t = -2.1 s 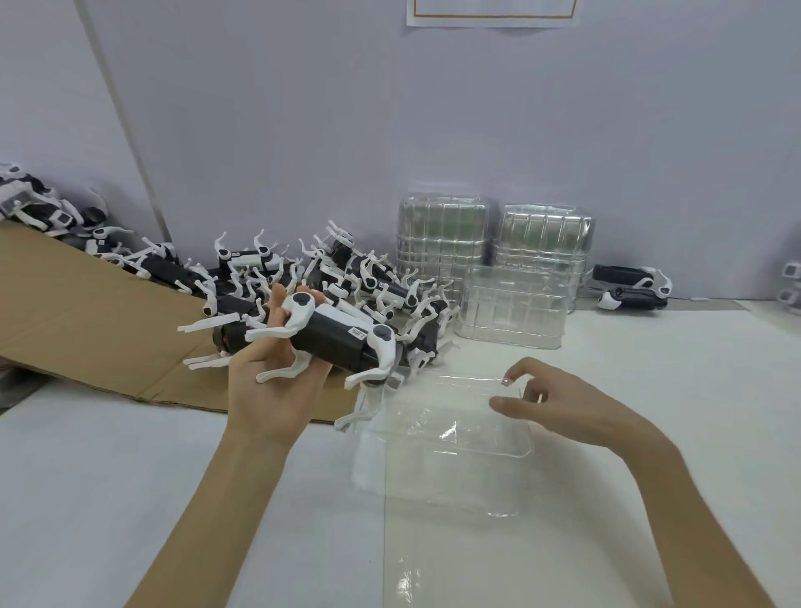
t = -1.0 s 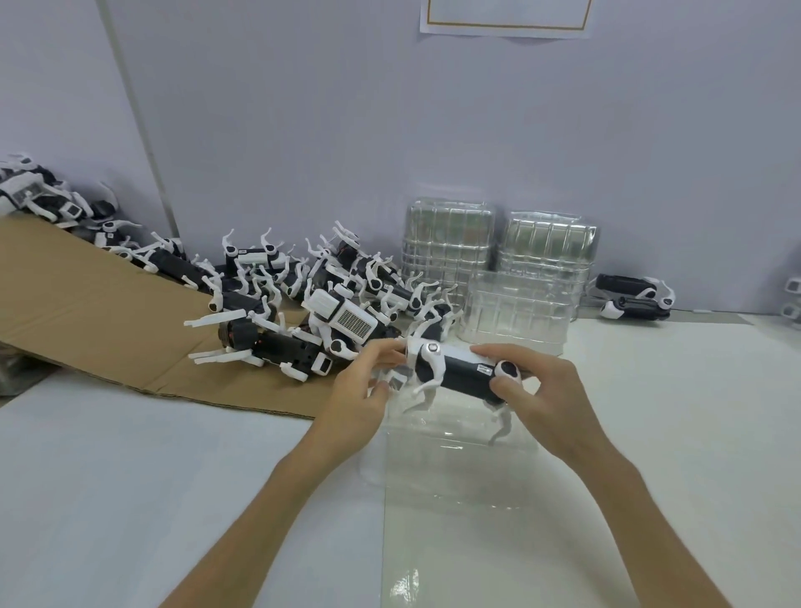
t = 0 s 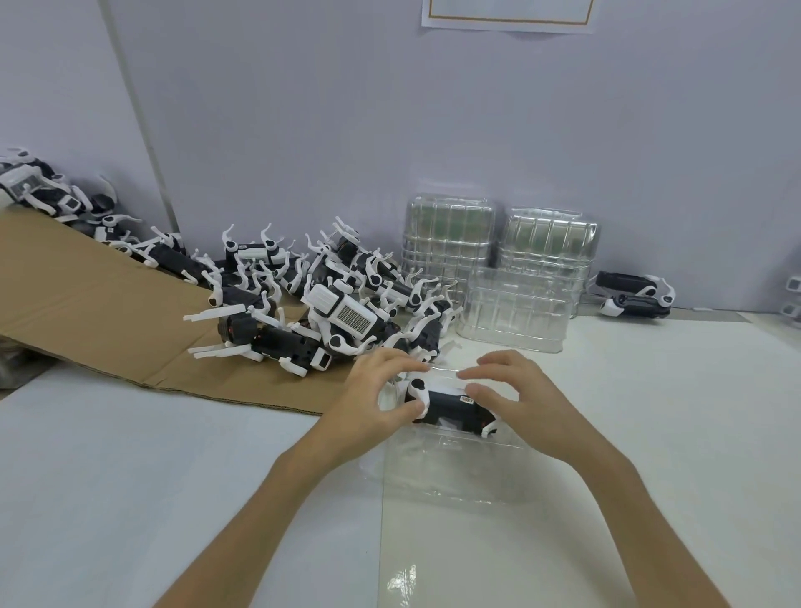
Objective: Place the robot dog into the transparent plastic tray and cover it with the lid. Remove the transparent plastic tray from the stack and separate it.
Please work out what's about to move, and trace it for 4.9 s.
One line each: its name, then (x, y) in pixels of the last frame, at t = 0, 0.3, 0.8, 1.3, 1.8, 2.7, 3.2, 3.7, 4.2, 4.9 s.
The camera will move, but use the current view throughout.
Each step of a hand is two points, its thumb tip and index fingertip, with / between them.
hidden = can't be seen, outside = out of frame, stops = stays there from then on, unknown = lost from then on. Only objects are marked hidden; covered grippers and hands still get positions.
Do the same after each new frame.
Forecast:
black and white robot dog: (451, 409) (452, 406) (445, 378) (454, 373) (467, 386) (516, 399) (516, 399) (516, 399) hidden hidden
clear plastic tray: (448, 441) (455, 433) (449, 387) (459, 382) (471, 391) (527, 419) (527, 419) (527, 419) hidden hidden
left hand: (427, 401)/(432, 369) (416, 385)/(394, 354) (425, 375)/(378, 315) (441, 408)/(396, 332) (444, 389)/(413, 329) (429, 386)/(432, 375) (364, 351)/(381, 352) (379, 363)/(396, 363) (387, 374)/(403, 367) (394, 378)/(413, 375)
right hand: (466, 385)/(454, 374) (513, 353)/(507, 401) (486, 378)/(491, 328) (502, 379)/(507, 323) (506, 359)/(496, 363) (539, 350)/(542, 321) (412, 382)/(438, 355) (576, 385)/(573, 369) (508, 307)/(508, 279) (541, 290)/(534, 272)

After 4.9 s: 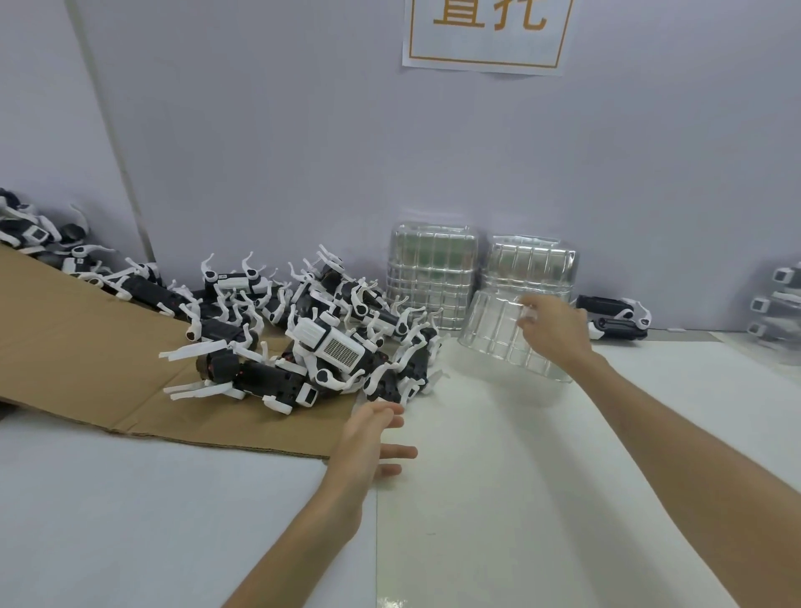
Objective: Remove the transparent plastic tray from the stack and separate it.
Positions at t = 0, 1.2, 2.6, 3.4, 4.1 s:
clear plastic tray: (516, 333) (424, 380) (428, 377) (416, 365) (390, 361)
clear plastic tray: (516, 337) (429, 384) (432, 381) (478, 383) (511, 347)
left hand: (385, 415)/(405, 411) (440, 414)/(464, 403) (445, 419)/(467, 407) (412, 392)/(437, 393) (367, 374)/(389, 380)
right hand: (527, 317)/(519, 300) (445, 424)/(461, 400) (445, 419)/(450, 395) (484, 388)/(477, 377) (514, 336)/(505, 308)

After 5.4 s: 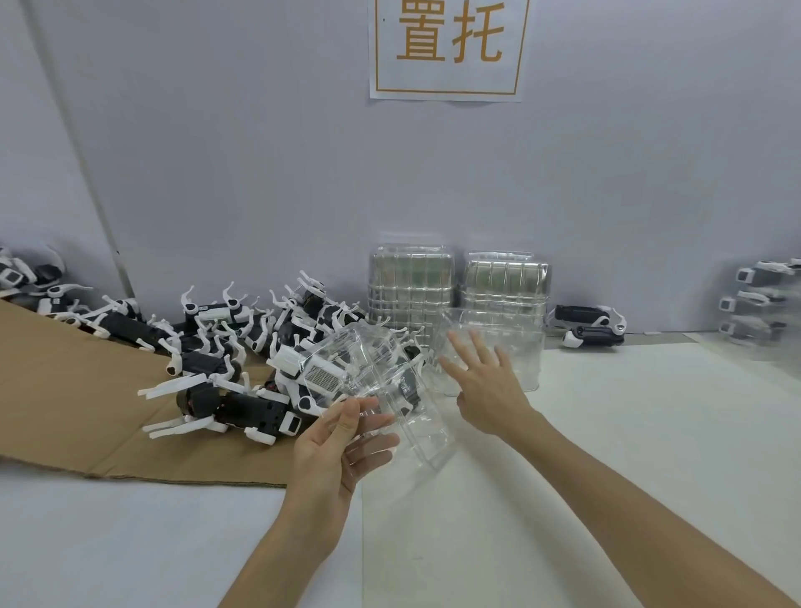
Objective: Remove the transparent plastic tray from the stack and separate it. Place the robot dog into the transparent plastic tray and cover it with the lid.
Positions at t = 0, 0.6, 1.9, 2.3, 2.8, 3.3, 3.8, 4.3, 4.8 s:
clear plastic tray: (378, 392) (381, 390) (461, 363) (423, 381) (400, 389) (459, 445) (478, 501) stops
clear plastic tray: (491, 355) (515, 359) stops
black and white robot dog: hidden hidden (369, 408) (369, 408) (369, 408) (369, 408) (369, 395) (371, 364) (402, 346)
left hand: (356, 401)/(380, 402) (360, 404)/(383, 403) (440, 456)/(404, 411) (404, 421)/(361, 387) (350, 400)/(312, 376) (354, 417)/(356, 407) (373, 402)/(363, 404) (363, 357)/(363, 371) (377, 340)/(397, 352)
right hand: (465, 384)/(437, 349) (459, 372)/(446, 369) (483, 395)/(506, 388) (428, 463)/(438, 402) (495, 393)/(489, 347) (497, 407)/(490, 416) (513, 431)/(500, 440) (505, 416)/(508, 439) (521, 380)/(523, 356)

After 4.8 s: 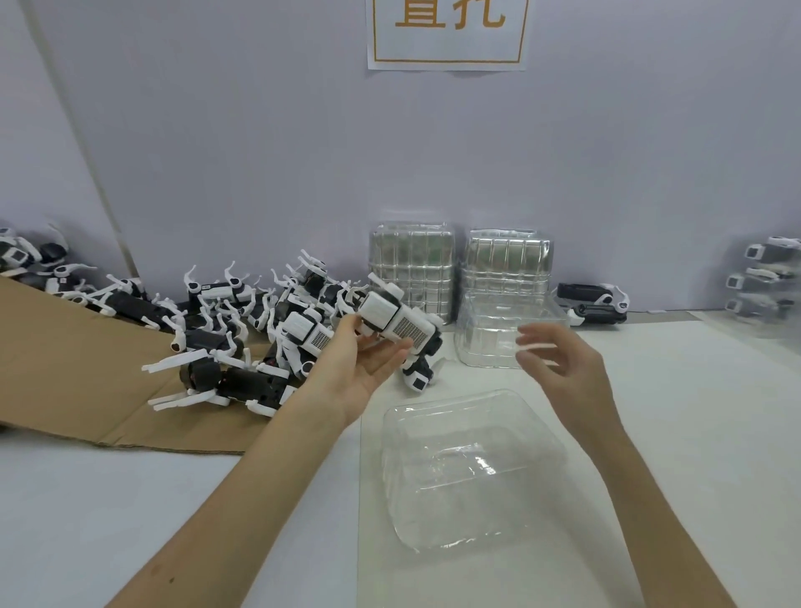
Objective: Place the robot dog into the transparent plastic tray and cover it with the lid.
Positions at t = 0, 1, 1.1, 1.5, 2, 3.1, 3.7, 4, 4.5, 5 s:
clear plastic tray: (469, 468) (446, 465) (437, 465) (439, 465) (436, 471) (427, 457) (412, 397) (420, 395) (429, 431) (433, 432)
black and white robot dog: (396, 320) (514, 327) (496, 332) (453, 360) (423, 412) (429, 426) (414, 387) (422, 391) (423, 407) (427, 407)
left hand: (373, 315)/(393, 327) (383, 424)/(392, 400) (374, 418)/(384, 395) (379, 425)/(382, 387) (368, 429)/(385, 393) (396, 430)/(370, 385) (391, 424)/(341, 355) (396, 419)/(353, 364) (385, 417)/(360, 376) (368, 406)/(373, 393)
right hand: (515, 354)/(518, 331) (533, 349)/(511, 329) (518, 354)/(492, 335) (483, 364)/(461, 354) (441, 416)/(444, 388) (470, 370)/(469, 368) (460, 383)/(467, 339) (466, 373)/(469, 365) (433, 383)/(414, 365) (398, 406)/(399, 378)

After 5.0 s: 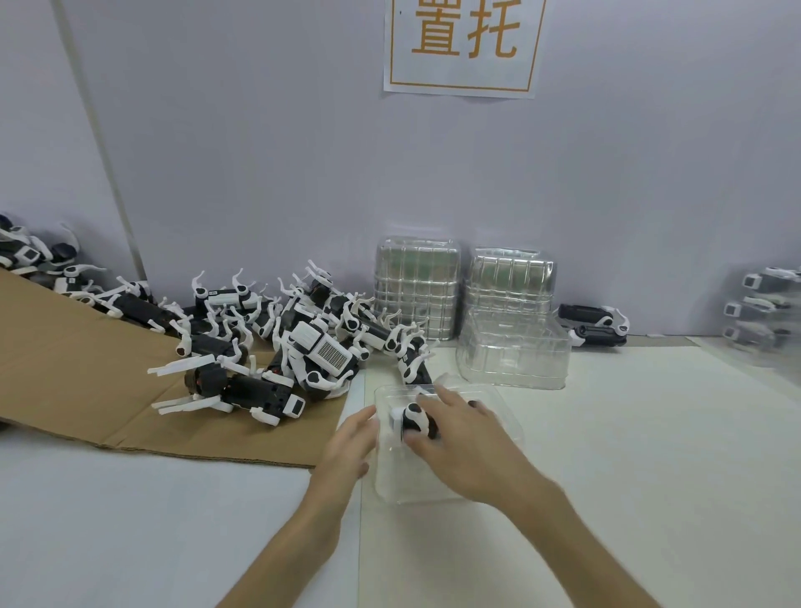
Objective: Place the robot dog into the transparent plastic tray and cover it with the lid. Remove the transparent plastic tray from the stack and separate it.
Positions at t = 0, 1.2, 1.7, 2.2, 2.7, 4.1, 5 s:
clear plastic tray: (444, 445) (722, 395) stops
clear plastic tray: (513, 350) (513, 350) (503, 347) (487, 325) (438, 336) (388, 396) (383, 401)
clear plastic tray: hidden hidden hidden (494, 329) (453, 338) (397, 397) (392, 403)
black and white robot dog: (438, 420) (729, 393) stops
left hand: (374, 418)/(378, 405) (333, 412)/(345, 401) (345, 420)/(358, 408) (344, 420)/(359, 409) (390, 419)/(397, 412) (401, 419)/(407, 429) (415, 428)/(412, 424)
right hand: (403, 419)/(404, 391) (552, 403)/(558, 382) (511, 344)/(506, 321) (502, 311)/(496, 306) (463, 327)/(464, 305) (405, 424)/(404, 392) (414, 419)/(409, 399)

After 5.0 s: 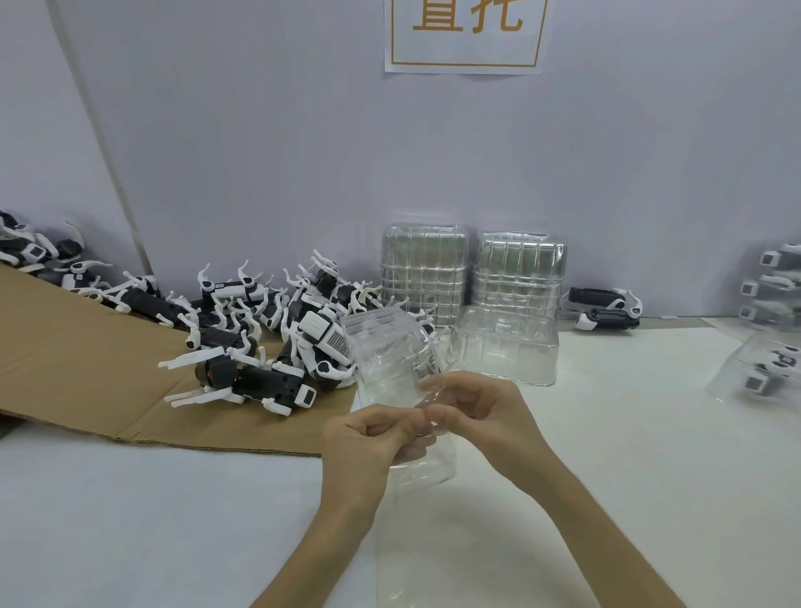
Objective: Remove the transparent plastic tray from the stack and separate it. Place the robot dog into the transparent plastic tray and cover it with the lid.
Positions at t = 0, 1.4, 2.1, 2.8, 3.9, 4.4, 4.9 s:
clear plastic tray: (400, 389) (376, 386) (414, 411) (414, 401) (429, 455) (444, 454) (436, 459)
clear plastic tray: (405, 391) (532, 268) (508, 337) stops
black and white robot dog: (426, 361) (426, 361) (426, 361) (426, 361) (426, 361) (421, 348) (436, 347)
left hand: (429, 415)/(425, 411) (313, 373)/(350, 396) (346, 409)/(357, 414) (363, 422)/(373, 417) (379, 421)/(370, 389) (381, 414)/(366, 385) (407, 398)/(352, 337)
right hand: (428, 407)/(422, 386) (523, 313)/(513, 282) (511, 326)/(512, 299) (447, 408)/(460, 356) (482, 365)/(474, 358) (445, 339)/(445, 353) (419, 259)/(426, 300)

